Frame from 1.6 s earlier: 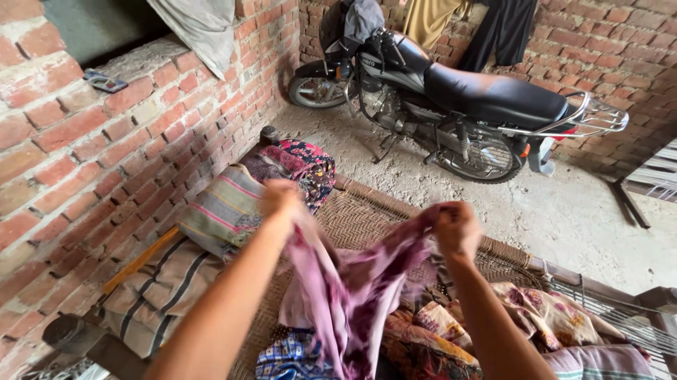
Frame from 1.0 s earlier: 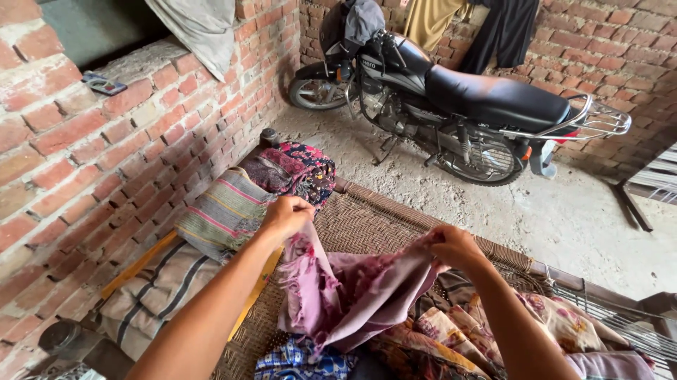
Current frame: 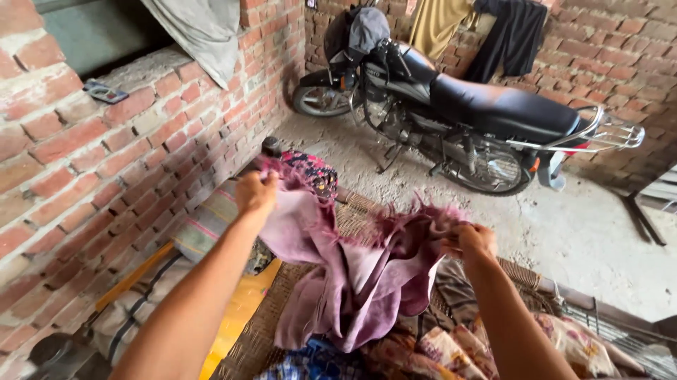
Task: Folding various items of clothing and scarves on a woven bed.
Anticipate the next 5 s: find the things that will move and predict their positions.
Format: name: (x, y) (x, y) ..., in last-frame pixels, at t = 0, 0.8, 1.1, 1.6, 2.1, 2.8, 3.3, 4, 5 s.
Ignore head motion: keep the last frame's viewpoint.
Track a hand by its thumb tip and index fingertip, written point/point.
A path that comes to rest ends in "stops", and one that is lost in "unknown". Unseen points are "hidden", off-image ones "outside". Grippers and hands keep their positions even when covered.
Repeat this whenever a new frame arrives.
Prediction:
pink patterned fringed scarf: (354, 269) (338, 297) (345, 298) (359, 307) (366, 309) (361, 288) (355, 278) (356, 267) (372, 282)
left hand: (276, 171)/(269, 183) (336, 230)/(334, 229) (357, 227)/(342, 242) (367, 238)/(361, 246) (369, 260)/(379, 262) (365, 250)/(366, 233) (378, 234)/(366, 221) (324, 201)/(314, 190) (295, 258)/(311, 247)
right hand: (460, 223)/(454, 226) (395, 250)/(395, 252) (372, 254)/(370, 253) (379, 248)/(376, 245) (377, 248)/(385, 250) (435, 187)/(421, 187) (394, 207)/(393, 198) (432, 193)/(432, 184) (457, 220)/(457, 200)

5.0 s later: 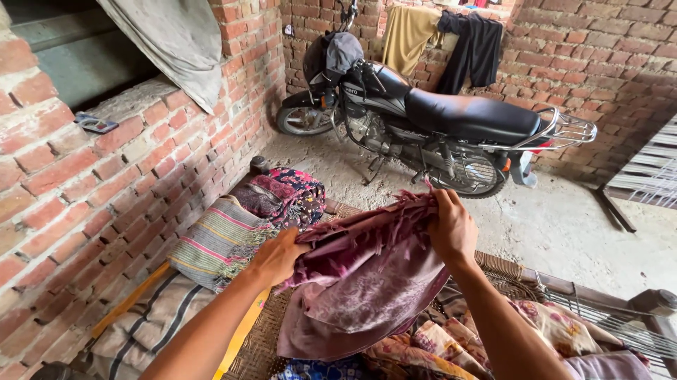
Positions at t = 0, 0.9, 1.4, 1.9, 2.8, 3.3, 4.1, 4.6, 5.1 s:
pink patterned fringed scarf: (365, 277) (364, 281) (372, 282) (364, 268) (356, 242) (360, 217) (342, 175) (357, 181) (373, 189)
left hand: (292, 262)/(306, 251) (293, 259)/(285, 252) (295, 271)/(294, 270) (261, 200)/(253, 191) (233, 139)/(238, 136) (247, 125)/(237, 110) (248, 63)/(242, 42) (256, 86)/(252, 75) (292, 110)/(295, 90)
right hand: (437, 212)/(435, 194) (442, 219)/(440, 203) (450, 215)/(447, 207) (456, 207)/(455, 203) (457, 191)/(450, 179) (474, 149)/(473, 132) (498, 92)/(509, 78) (496, 99)/(511, 90) (494, 109)/(483, 103)

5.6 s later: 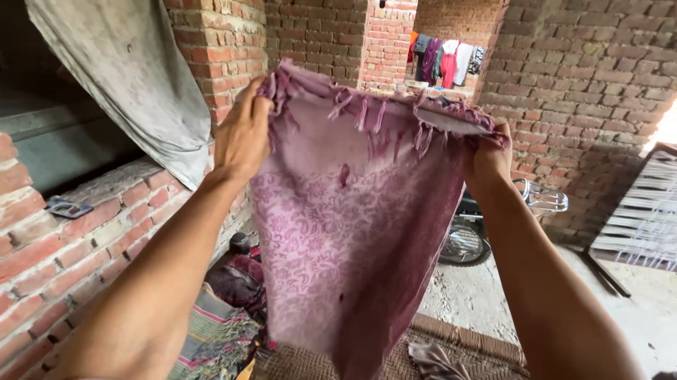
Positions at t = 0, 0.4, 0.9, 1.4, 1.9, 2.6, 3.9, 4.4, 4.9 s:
pink patterned fringed scarf: (360, 206) (351, 253) (341, 315) (339, 307) (348, 228) (356, 294) outside outside outside
left hand: (251, 126)/(260, 97) (252, 192)/(254, 187) (232, 210)/(235, 199) (258, 225)/(255, 218) (274, 139)/(264, 129) (253, 250)/(255, 245) outside outside outside
right hand: (482, 127)/(486, 120) (459, 212)/(454, 214) (479, 245)/(458, 237) (439, 242)/(429, 243) (460, 169)/(457, 161) (478, 276)/(475, 273) outside outside outside

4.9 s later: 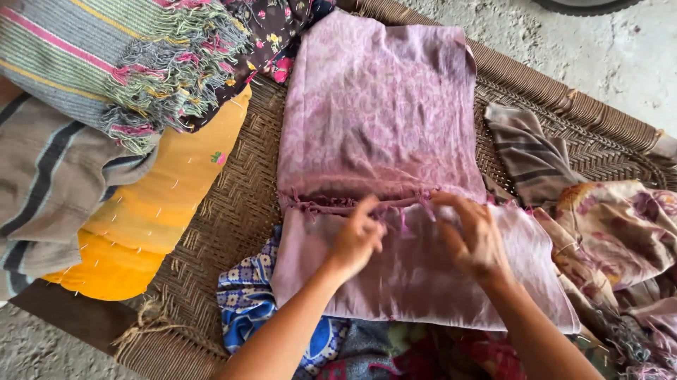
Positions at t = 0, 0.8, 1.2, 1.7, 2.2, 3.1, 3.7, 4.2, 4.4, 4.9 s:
pink patterned fringed scarf: (391, 179) (391, 173) (384, 176) (380, 172) (382, 182) (392, 170) (375, 188) (376, 145) (374, 132) (374, 134)
left hand: (383, 238)/(381, 216) (362, 235)/(346, 203) (320, 244)/(308, 213) (318, 225)/(302, 203) (353, 270)/(338, 233) (293, 262)/(303, 251) (252, 264)/(268, 254) (259, 160)/(246, 147) (267, 143)/(255, 144) (271, 142)/(265, 141)
right hand: (444, 224)/(434, 202) (398, 235)/(402, 199) (467, 237)/(490, 203) (444, 250)/(452, 217) (439, 260)/(444, 221) (493, 294)/(471, 258) (487, 269)/(482, 276) (505, 163)/(505, 167) (497, 135)/(502, 136) (488, 129)/(500, 118)

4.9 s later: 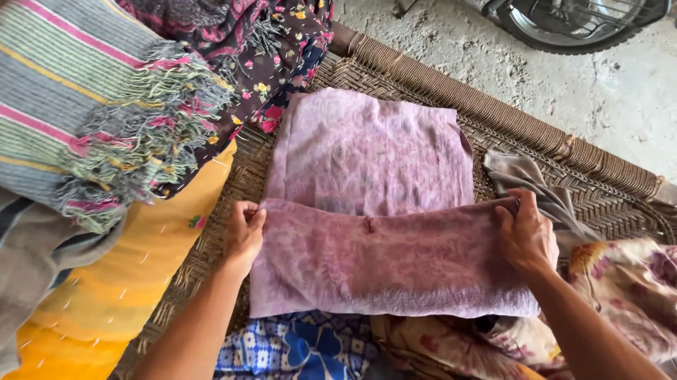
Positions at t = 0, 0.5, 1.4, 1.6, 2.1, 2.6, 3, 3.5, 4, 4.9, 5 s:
pink patterned fringed scarf: (376, 206) (373, 206) (370, 220) (367, 220) (369, 221) (366, 191) (373, 181) (374, 173) (363, 160) (367, 174) (367, 165)
left hand: (263, 211)/(256, 209) (275, 226)/(265, 243) (243, 259)/(224, 251) (240, 275)/(220, 266) (347, 336)/(357, 271) (281, 252)/(286, 232) (288, 220)/(291, 212) (301, 171)/(298, 179) (339, 185)/(333, 152) (291, 186)/(292, 188) (293, 168)/(293, 166)
right hand: (500, 206)/(512, 192) (472, 252)/(507, 236) (492, 272)/(479, 261) (504, 284)/(498, 272) (421, 332)/(400, 258) (451, 260)/(441, 252) (482, 231)/(465, 226) (469, 182)/(462, 184) (393, 193)/(397, 161) (439, 187)/(444, 199) (447, 170)/(448, 179)

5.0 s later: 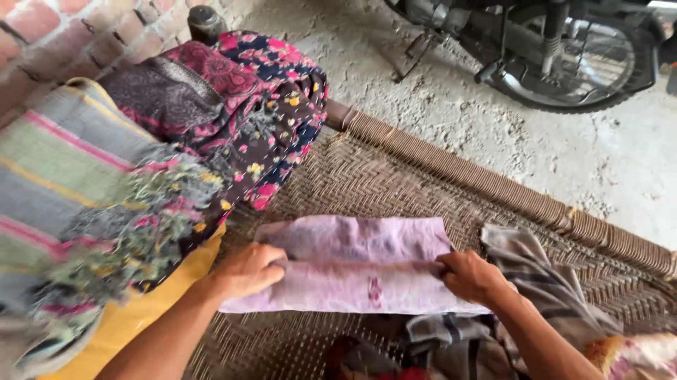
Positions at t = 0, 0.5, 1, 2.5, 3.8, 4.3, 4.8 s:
pink patterned fringed scarf: (354, 266) (353, 242) (350, 242) (354, 236) (342, 269) (334, 271) (329, 269)
left hand: (277, 272)/(278, 268) (336, 243)/(332, 213) (294, 233)/(270, 198) (300, 255)/(312, 233) (266, 275)/(280, 255) (234, 270)/(244, 259) (252, 257)/(226, 247)
right hand: (439, 270)/(442, 279) (377, 246)/(377, 219) (371, 252)/(382, 221) (402, 254)/(395, 238) (393, 261)/(375, 225) (412, 285)/(416, 266) (358, 263)/(369, 248)

